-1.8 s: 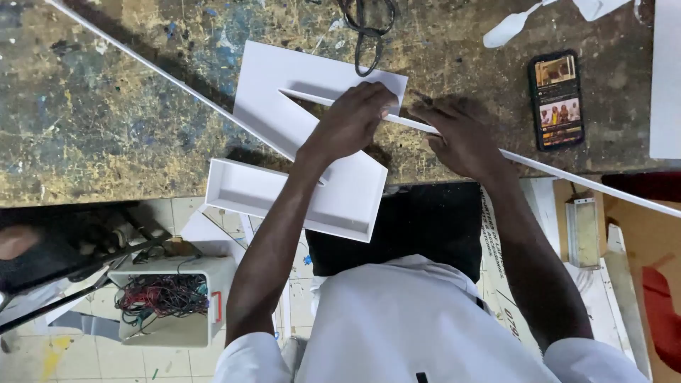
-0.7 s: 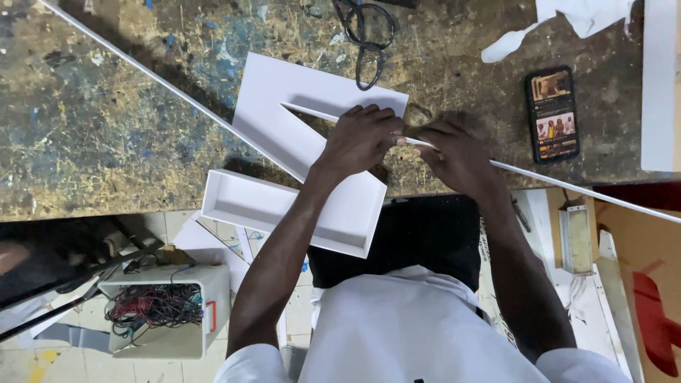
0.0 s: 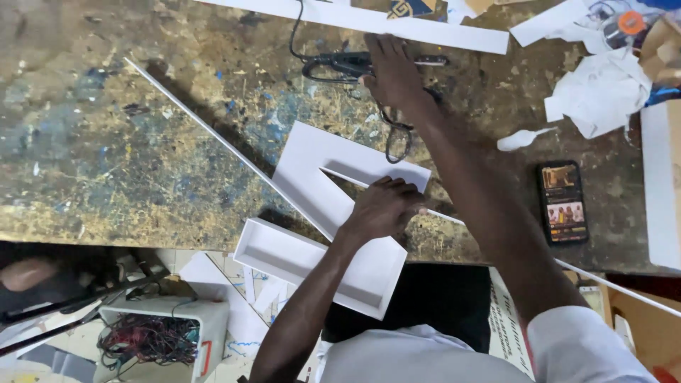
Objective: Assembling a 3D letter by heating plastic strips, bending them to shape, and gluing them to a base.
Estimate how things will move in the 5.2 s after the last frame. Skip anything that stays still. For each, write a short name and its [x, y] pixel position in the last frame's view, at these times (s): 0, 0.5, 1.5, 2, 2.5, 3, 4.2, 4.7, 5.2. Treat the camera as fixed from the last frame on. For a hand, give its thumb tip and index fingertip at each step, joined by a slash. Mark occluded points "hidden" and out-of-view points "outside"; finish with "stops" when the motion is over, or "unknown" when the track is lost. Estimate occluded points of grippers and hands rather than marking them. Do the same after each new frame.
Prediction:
white plastic letter N: [332, 216] [327, 213] [329, 211] [328, 209] [329, 200] [329, 197] [324, 208] stops
long white plastic strip: [460, 222] [522, 247] [533, 239] [478, 221] [501, 212] [495, 206] [488, 209] [518, 223] [545, 244]
black corded hair straightener: [367, 62] [519, 136] [490, 179] [498, 208] [479, 212] [455, 183] [446, 206] [468, 228] [462, 220]
left hand: [413, 210]/[426, 201] [405, 207]/[418, 195] [405, 205]/[420, 188] [402, 208]/[424, 184] [400, 204]/[425, 185] [401, 207]/[421, 188] [404, 203]/[415, 199] [400, 205]/[416, 195] [403, 204]/[412, 200]
right hand: [361, 73]/[365, 34] [520, 92]/[536, 93] [467, 200]/[482, 168] [460, 229]/[475, 194] [443, 232]/[460, 193] [430, 212]/[446, 173] [419, 222]/[434, 195] [427, 238]/[442, 203] [431, 237]/[448, 198]

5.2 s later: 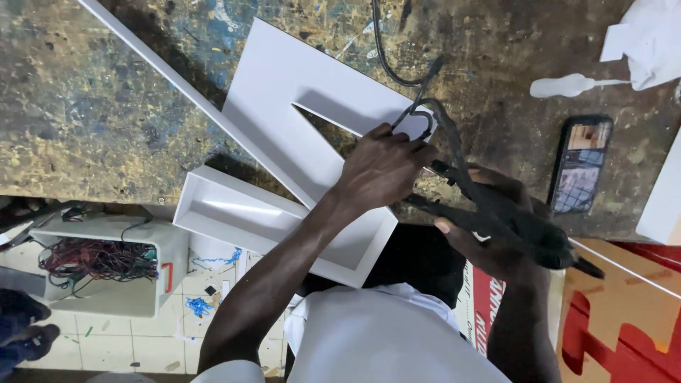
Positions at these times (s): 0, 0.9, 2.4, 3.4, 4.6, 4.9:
long white plastic strip: [580, 245] [556, 248] [557, 267] [555, 264] stops
black corded hair straightener: [495, 215] [485, 195] [481, 225] [489, 197] [483, 201] [483, 199]
left hand: [406, 164]/[419, 161] [423, 169]/[431, 157] [418, 173]/[427, 155] [417, 167]/[432, 149] [416, 166]/[426, 153] [415, 167]/[425, 151]
right hand: [443, 221]/[475, 175] [447, 212]/[457, 205] [437, 237]/[454, 220] [447, 214]/[462, 198] [441, 221]/[463, 200] [441, 222]/[462, 200]

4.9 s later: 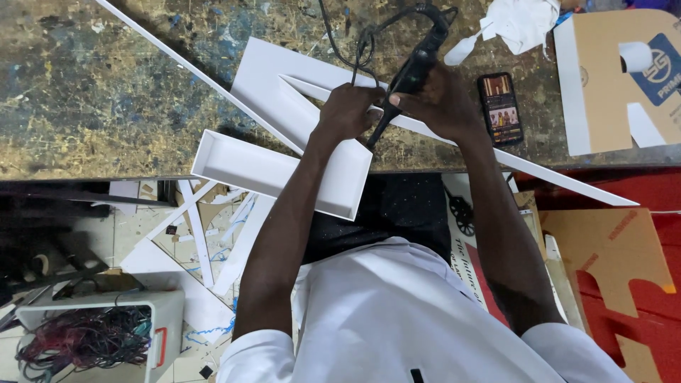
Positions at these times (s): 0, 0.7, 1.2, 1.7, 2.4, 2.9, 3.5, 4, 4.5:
long white plastic strip: [502, 157] [508, 160] [465, 144] [464, 145] [464, 143] [510, 161] [505, 156] stops

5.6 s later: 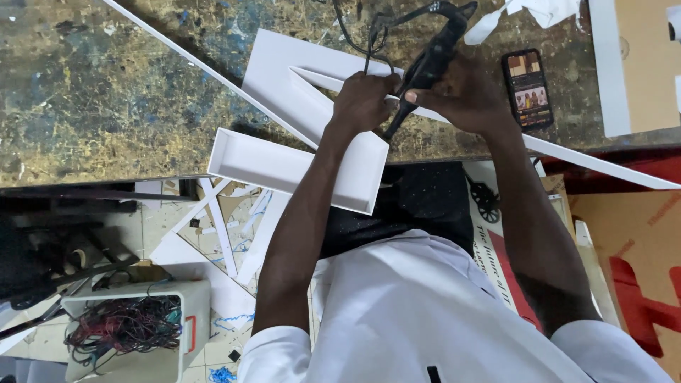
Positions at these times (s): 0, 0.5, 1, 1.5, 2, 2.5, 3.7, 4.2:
white plastic letter N: [310, 121] [309, 121] [309, 122] [299, 105] [268, 103] [260, 88] [253, 93] [254, 93]
long white plastic strip: [534, 145] [505, 125] [462, 113] [514, 129] [474, 121] [465, 134] [449, 127] [447, 125]
black corded hair straightener: [429, 66] [435, 29] [379, 18] [330, 8] hidden hidden hidden hidden
left hand: [388, 103]/[393, 93] [382, 107]/[398, 85] [382, 108]/[391, 101] [364, 116]/[383, 116] [320, 133]/[335, 107] [291, 127]/[297, 89] [303, 143]/[309, 131] [311, 141]/[314, 131]
right hand: [408, 97]/[414, 75] [452, 30]/outside unknown

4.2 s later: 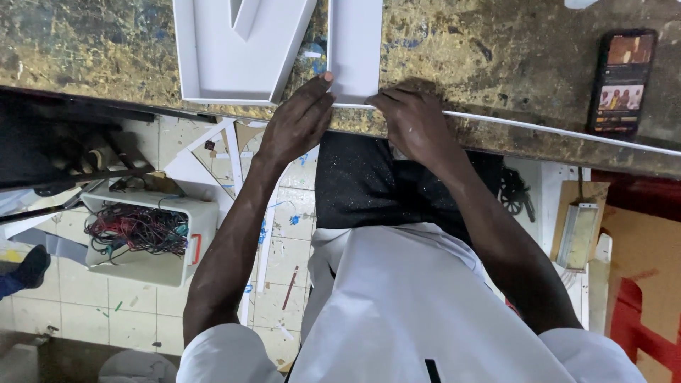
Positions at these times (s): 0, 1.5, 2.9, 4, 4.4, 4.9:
white plastic letter N: [275, 34] [275, 33] [282, 17] [284, 10] [284, 7] outside
long white plastic strip: [500, 121] [503, 120] [528, 122] stops
left hand: [333, 106]/[338, 94] [332, 106]/[331, 106] [361, 106]/[356, 108] stops
right hand: [381, 108]/[368, 104] [394, 108]/[387, 99] [401, 119]/[390, 106] [397, 108]/[390, 102] [391, 106]/[390, 99] [504, 48]/[533, 28]

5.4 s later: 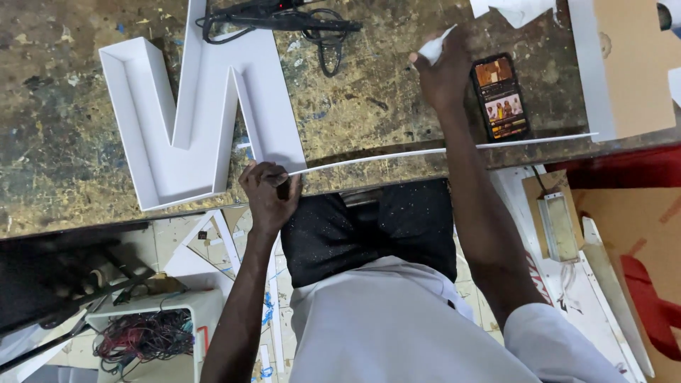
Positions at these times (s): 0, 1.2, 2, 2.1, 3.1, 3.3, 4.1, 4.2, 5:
white plastic letter N: [206, 112] [204, 126] [207, 132] [209, 133] [209, 133] [206, 129] [209, 135] [210, 138] [213, 141]
long white plastic strip: [431, 151] [424, 147] [397, 136] [397, 138] [410, 141] [411, 137] [412, 129] [415, 132] [404, 132]
small white glue bottle: [432, 49] [336, 130] [305, 135] [307, 136] [313, 118] [318, 126] [313, 128] [315, 131] [299, 127]
left hand: [299, 176]/[285, 179] [288, 177]/[288, 175] [278, 183]/[282, 174] [279, 182]/[284, 173] [304, 174]/[287, 173] [303, 175]/[284, 170] [299, 184]/[289, 189] [299, 186]/[289, 190] [300, 191]/[292, 183]
right hand: [411, 50]/[434, 40] [334, 140]/[332, 121] [316, 145]/[298, 135] [316, 144]/[299, 135] [324, 139]/[311, 109] [322, 150]/[322, 121] [337, 137]/[317, 135] [341, 138]/[319, 136] [327, 137]/[305, 135]

